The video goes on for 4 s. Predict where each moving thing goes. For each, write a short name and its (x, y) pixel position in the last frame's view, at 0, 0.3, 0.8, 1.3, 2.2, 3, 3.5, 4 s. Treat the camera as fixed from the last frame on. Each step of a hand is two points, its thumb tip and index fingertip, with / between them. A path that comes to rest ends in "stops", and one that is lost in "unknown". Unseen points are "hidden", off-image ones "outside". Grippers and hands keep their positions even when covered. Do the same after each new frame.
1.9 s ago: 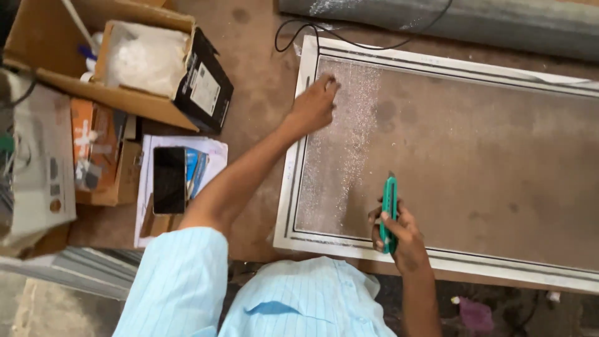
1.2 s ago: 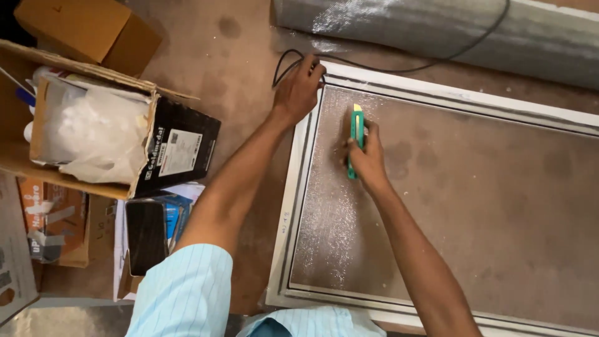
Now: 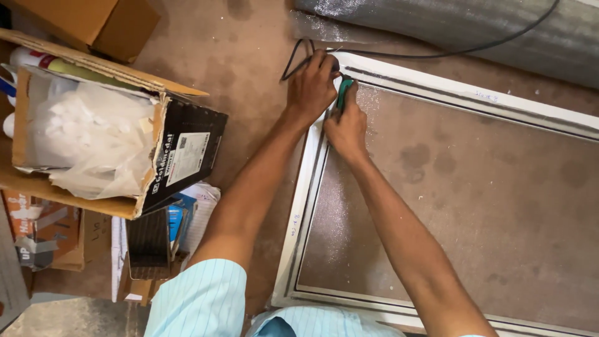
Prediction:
green utility knife: (342, 97) (339, 96) (338, 96) (373, 124) (451, 328) outside (449, 318) (374, 148)
black rubber spline cord: (379, 54) (379, 54) (372, 57) (359, 44) (339, 32) stops
left hand: (335, 71)/(331, 67) (336, 70)/(332, 64) (330, 63)/(326, 57) (291, 7)/(286, 4) (317, 227)/(312, 217) (315, 244)/(306, 233) (333, 120)/(311, 102) (337, 88)/(328, 71)
right hand: (337, 114)/(358, 81) (333, 119)/(358, 76) (329, 124)/(356, 80) (368, 143)/(382, 107) (445, 327)/(473, 301) outside (449, 309)/(443, 295) (369, 133)/(366, 130)

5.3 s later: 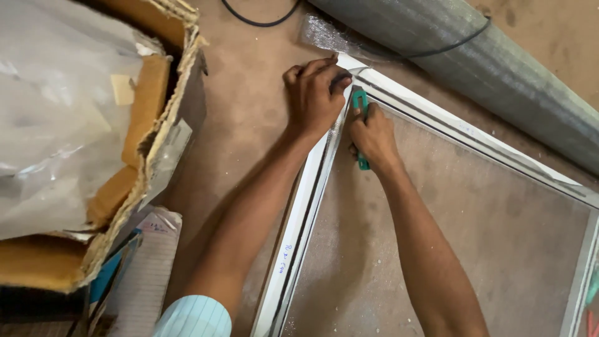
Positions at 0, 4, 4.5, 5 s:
green utility knife: (360, 126) outside outside outside
right hand: (357, 110)/(359, 118) outside outside outside

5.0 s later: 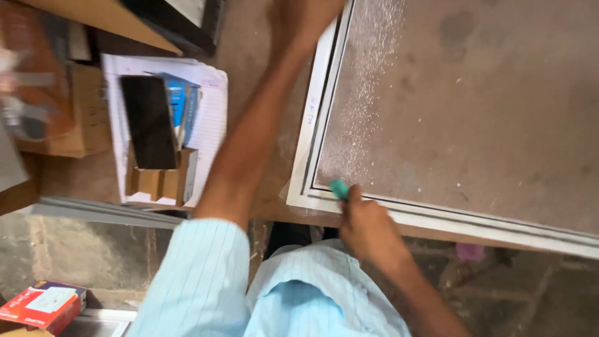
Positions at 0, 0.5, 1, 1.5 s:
green utility knife: (342, 194) (487, 257) (549, 284) (522, 266)
thin strip of wire mesh: hidden (300, 142) (291, 158) (287, 171)
left hand: outside (310, 142)/(303, 141) (306, 161)/(286, 150) (299, 172)/(294, 170)
right hand: (344, 207)/(354, 202) (481, 245)/(479, 249) (547, 268)/(539, 272) (516, 251)/(514, 258)

